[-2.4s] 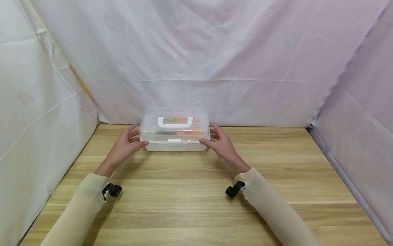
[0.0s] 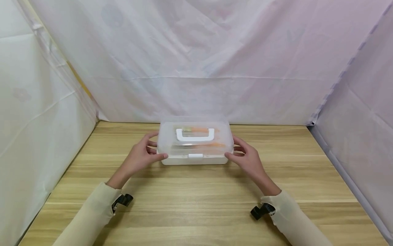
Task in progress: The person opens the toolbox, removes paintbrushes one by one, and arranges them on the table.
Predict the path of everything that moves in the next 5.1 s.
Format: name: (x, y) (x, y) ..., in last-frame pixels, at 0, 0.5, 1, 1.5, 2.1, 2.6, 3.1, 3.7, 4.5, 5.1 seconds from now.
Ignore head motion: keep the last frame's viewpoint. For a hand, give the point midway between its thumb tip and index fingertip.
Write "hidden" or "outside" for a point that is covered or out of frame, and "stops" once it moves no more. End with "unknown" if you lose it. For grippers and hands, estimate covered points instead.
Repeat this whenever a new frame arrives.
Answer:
left hand: (163, 144) (166, 149) (166, 152) (166, 152) (166, 147) (170, 148) stops
right hand: (228, 145) (233, 150) (235, 153) (236, 153) (235, 162) (211, 173) (207, 173) stops

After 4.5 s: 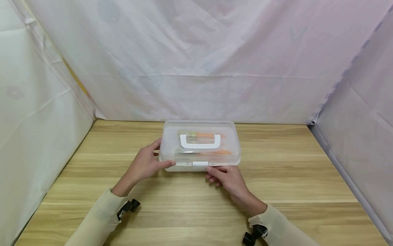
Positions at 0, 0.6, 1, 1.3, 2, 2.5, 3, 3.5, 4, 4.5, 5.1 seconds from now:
right hand: (207, 172) (207, 172) (207, 173) (207, 173) (207, 173) (207, 174) (206, 182) (207, 183) (208, 182) (235, 153) (237, 152)

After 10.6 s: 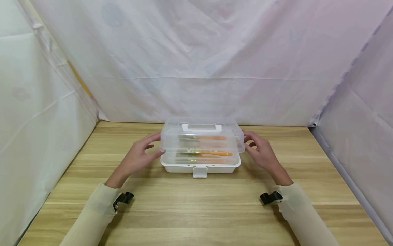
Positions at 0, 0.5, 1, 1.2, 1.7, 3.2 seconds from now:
white toolbox with clear lid: (201, 146) (201, 146) (201, 146) (201, 146) (201, 146) (201, 156)
left hand: (164, 142) (162, 138) (163, 136) (163, 135) (163, 131) (164, 130)
right hand: (242, 139) (243, 137) (243, 135) (243, 134) (243, 131) (236, 129)

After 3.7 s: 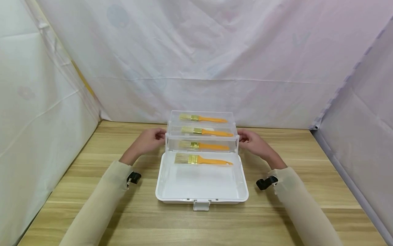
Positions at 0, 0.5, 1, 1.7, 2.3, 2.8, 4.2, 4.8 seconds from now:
right hand: (235, 139) (235, 141) (235, 141) (236, 140) (241, 140) (243, 133) (206, 154) (200, 157)

